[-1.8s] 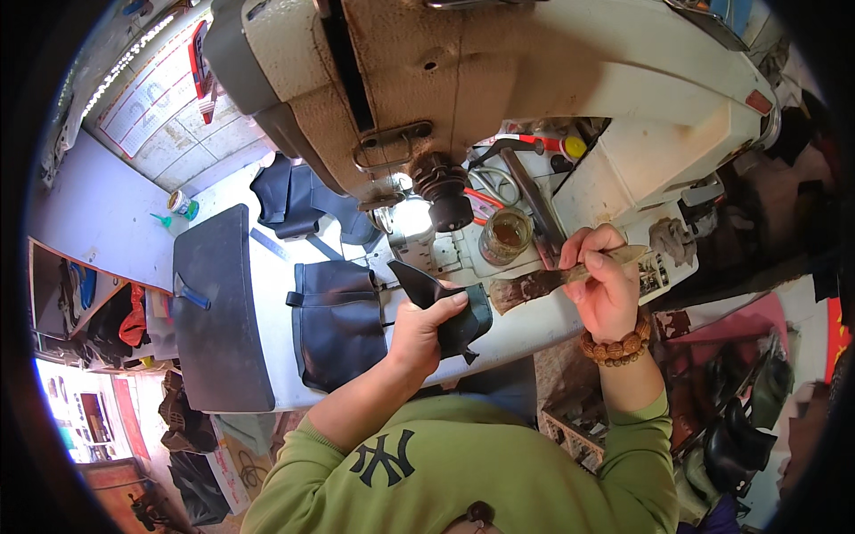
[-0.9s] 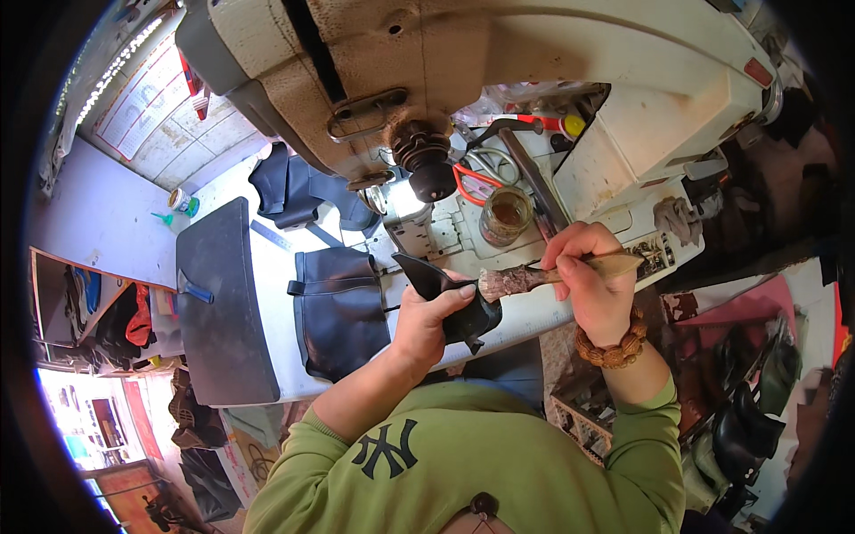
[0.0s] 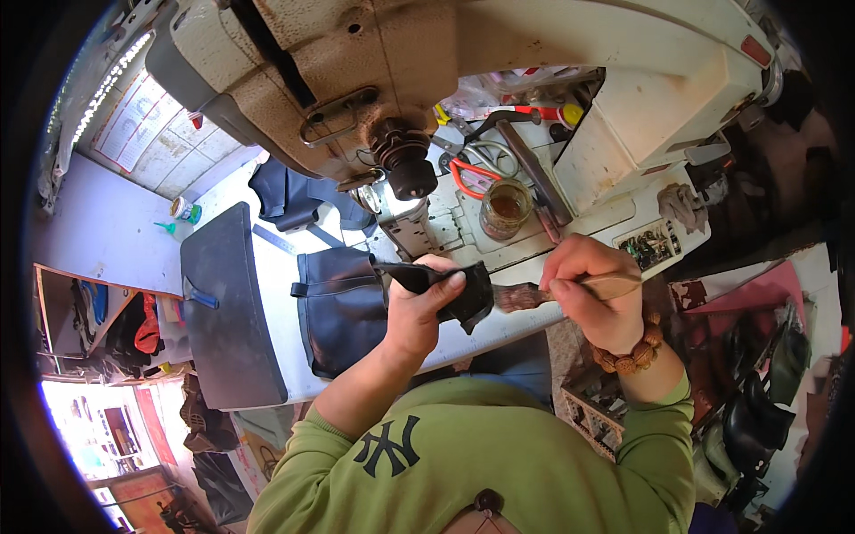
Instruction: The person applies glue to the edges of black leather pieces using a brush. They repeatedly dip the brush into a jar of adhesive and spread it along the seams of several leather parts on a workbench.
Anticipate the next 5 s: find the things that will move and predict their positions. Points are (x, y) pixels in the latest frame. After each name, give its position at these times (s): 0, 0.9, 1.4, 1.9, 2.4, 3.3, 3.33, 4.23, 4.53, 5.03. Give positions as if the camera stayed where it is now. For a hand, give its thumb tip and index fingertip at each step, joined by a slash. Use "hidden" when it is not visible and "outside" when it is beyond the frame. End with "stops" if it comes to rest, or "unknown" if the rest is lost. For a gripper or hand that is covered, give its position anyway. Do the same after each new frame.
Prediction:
wooden-handled glue brush: (565, 290) (599, 274) (566, 290) (567, 282) (563, 290) (553, 287) (552, 289) (567, 274) (579, 308) (556, 196)
black leather piece with folded edge: (448, 287) (447, 287) (460, 282) (460, 280) (460, 276) (460, 268) (460, 268) (462, 263) (461, 263) (455, 286)
left hand: (459, 279)/(456, 274) (448, 263)/(462, 256) (462, 278)/(475, 261) (462, 280)/(469, 263) (454, 274)/(468, 256) (462, 277)/(469, 265) (461, 276)/(469, 265) (464, 274)/(472, 265) (463, 271)/(470, 264) (434, 290)/(465, 288)
right hand: (558, 277)/(564, 280) (614, 265)/(616, 267) (581, 285)/(582, 284) (576, 264)/(579, 271) (573, 279)/(574, 285) (554, 277)/(562, 282) (554, 277)/(562, 283) (563, 264)/(567, 272) (575, 299)/(582, 304) (550, 193)/(553, 192)

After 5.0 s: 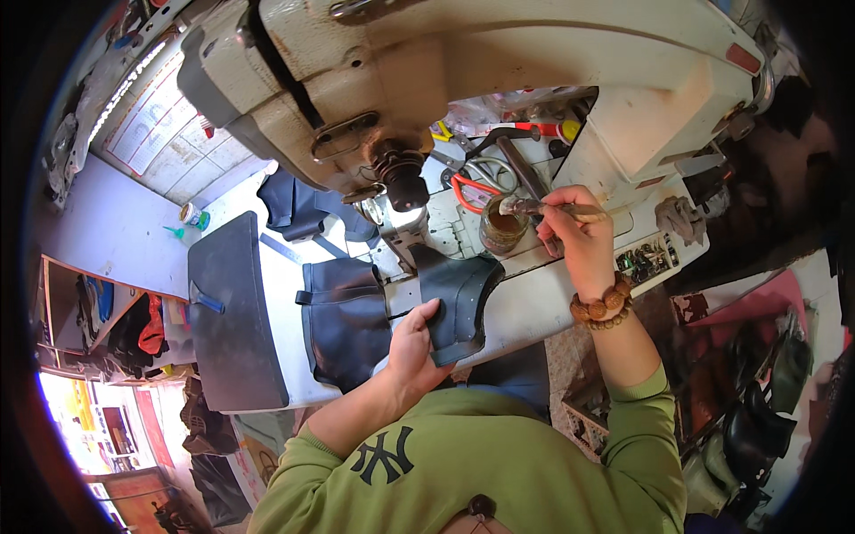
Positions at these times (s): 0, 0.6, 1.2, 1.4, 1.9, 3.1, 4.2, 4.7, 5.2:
wooden-handled glue brush: (550, 210) (541, 207) (582, 299) (570, 328) (563, 333) (580, 341) (579, 351) (567, 314) (559, 308)
black leather piece with folded edge: (454, 296) (464, 297) (459, 281) (456, 279) (457, 280) (457, 291) (446, 301) (439, 321) (221, 284)
left hand: (434, 300)/(463, 299) (465, 313)/(471, 302) (469, 298)/(471, 275) (468, 296)/(469, 270) (465, 294)/(470, 274) (451, 309)/(467, 284) (422, 317)/(460, 290) (416, 346)/(458, 326) (225, 290)/(225, 276)
right hand: (545, 207)/(547, 206) (536, 198)/(539, 204) (598, 295)/(598, 286) (572, 328)/(579, 319) (559, 341)/(568, 330) (576, 337)/(588, 330) (591, 355)/(599, 343) (584, 315)/(585, 306) (581, 305)/(579, 299)

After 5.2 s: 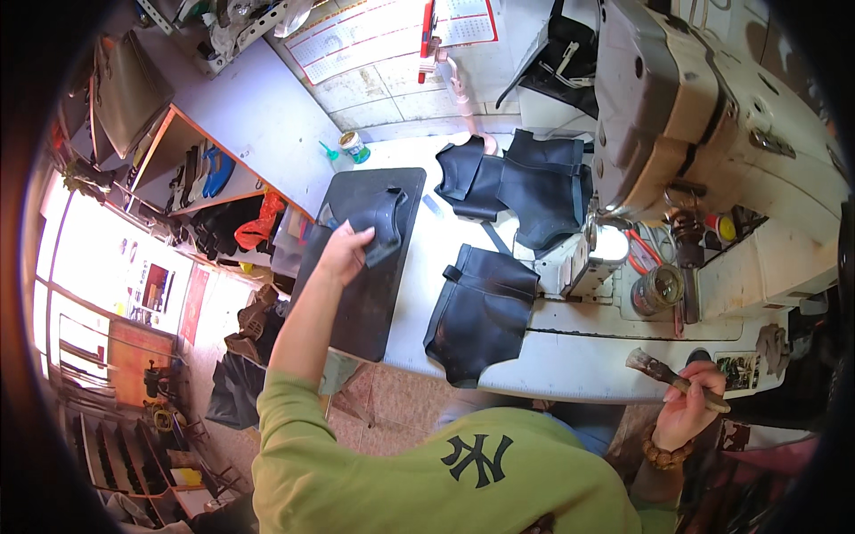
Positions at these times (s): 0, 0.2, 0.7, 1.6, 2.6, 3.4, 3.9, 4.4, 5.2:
wooden-handled glue brush: (679, 382) (677, 386) (675, 385) (689, 399) (657, 386) (688, 295) (702, 294) (708, 338) (708, 360)
black leather piece with folded edge: (378, 223) (374, 182) (382, 179) stops
black leather piece with suede back: (469, 179) (469, 179) (469, 179) (474, 174) (635, 384) (612, 349) (623, 340) (637, 344) (638, 368)
left hand: (374, 230)/(378, 217) (377, 181)/(375, 174) (389, 179)/(381, 183) (473, 178)/(461, 168) (586, 382)/(592, 348) (604, 344)/(606, 333) (614, 341)/(617, 330) (627, 345)/(633, 334) (626, 377)/(638, 361)
right hand: (696, 386)/(695, 381) (695, 388)/(694, 384) (691, 387)/(692, 384) (707, 403)/(706, 400) (635, 390)/(640, 392) (700, 276)/(685, 287) (722, 279)/(698, 289) (749, 317)/(729, 336) (744, 341)/(722, 361)

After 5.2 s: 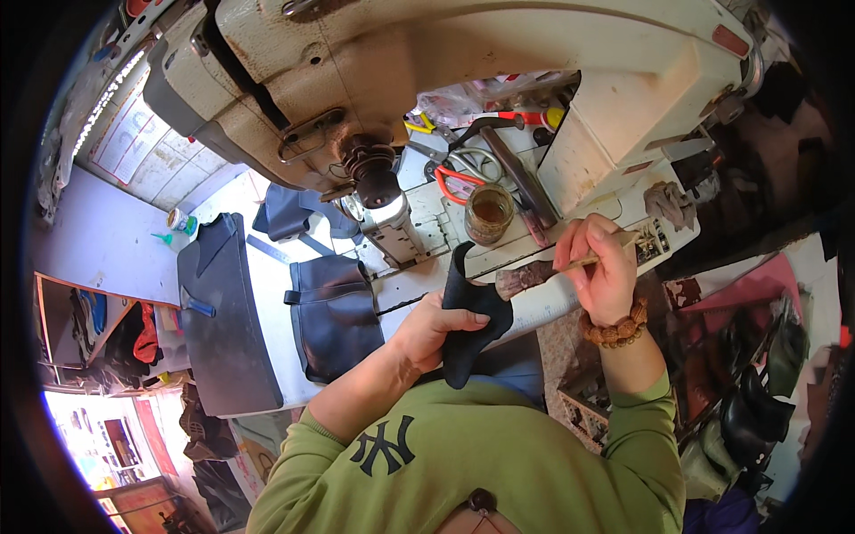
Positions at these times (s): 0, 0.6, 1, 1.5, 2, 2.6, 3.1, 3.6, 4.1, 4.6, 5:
wooden-handled glue brush: (564, 264) (569, 284) (562, 299) (574, 281) (565, 257) (546, 300) (544, 306) (553, 316) (556, 313) (567, 309) (553, 279)
black leather piece with suede back: (473, 312) (462, 305) (459, 299) (461, 304) (460, 305) (454, 287) (456, 286) stops
left hand: (483, 320)/(493, 297) (469, 303)/(477, 289) (465, 290)/(474, 283) (466, 292)/(474, 285) (466, 297)/(475, 292) (457, 271)/(467, 270) (455, 267)/(468, 268) (460, 293)/(468, 279) stops
right hand: (600, 224)/(585, 257) (596, 254)/(579, 283) (592, 268)/(574, 293) (591, 262)/(567, 280) (579, 230)/(567, 256) (568, 281)/(552, 301) (577, 278)/(554, 307) (587, 292)/(567, 319) (599, 279)/(573, 304) (610, 269)/(580, 299) (599, 248)/(570, 276)

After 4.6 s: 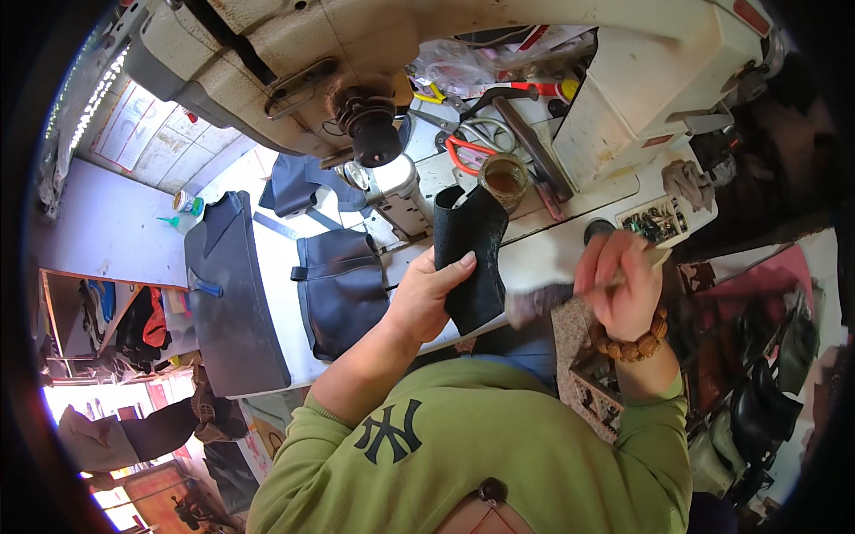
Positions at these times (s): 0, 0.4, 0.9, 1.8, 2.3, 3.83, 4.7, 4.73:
wooden-handled glue brush: (585, 286) (571, 253) (577, 257) (568, 175) (527, 169) (583, 289) (586, 269) (593, 259)
black leather piece with suede back: (470, 254) (472, 257) (474, 255) (455, 266) (447, 259) (457, 239) (456, 246) (457, 247)
left hand: (470, 256)/(481, 249) (471, 263)/(484, 253) (470, 252)/(483, 250) (458, 281)/(466, 267) (444, 270)/(461, 260) (453, 249)/(482, 242) (455, 260)/(481, 250) (454, 260)/(481, 250)
right hand: (632, 244)/(600, 275) (620, 220)/(589, 250) (628, 230)/(597, 258) (576, 165)/(570, 165) (512, 160)/(519, 170) (595, 292)/(593, 300) (619, 253)/(609, 266) (619, 242)/(610, 255)

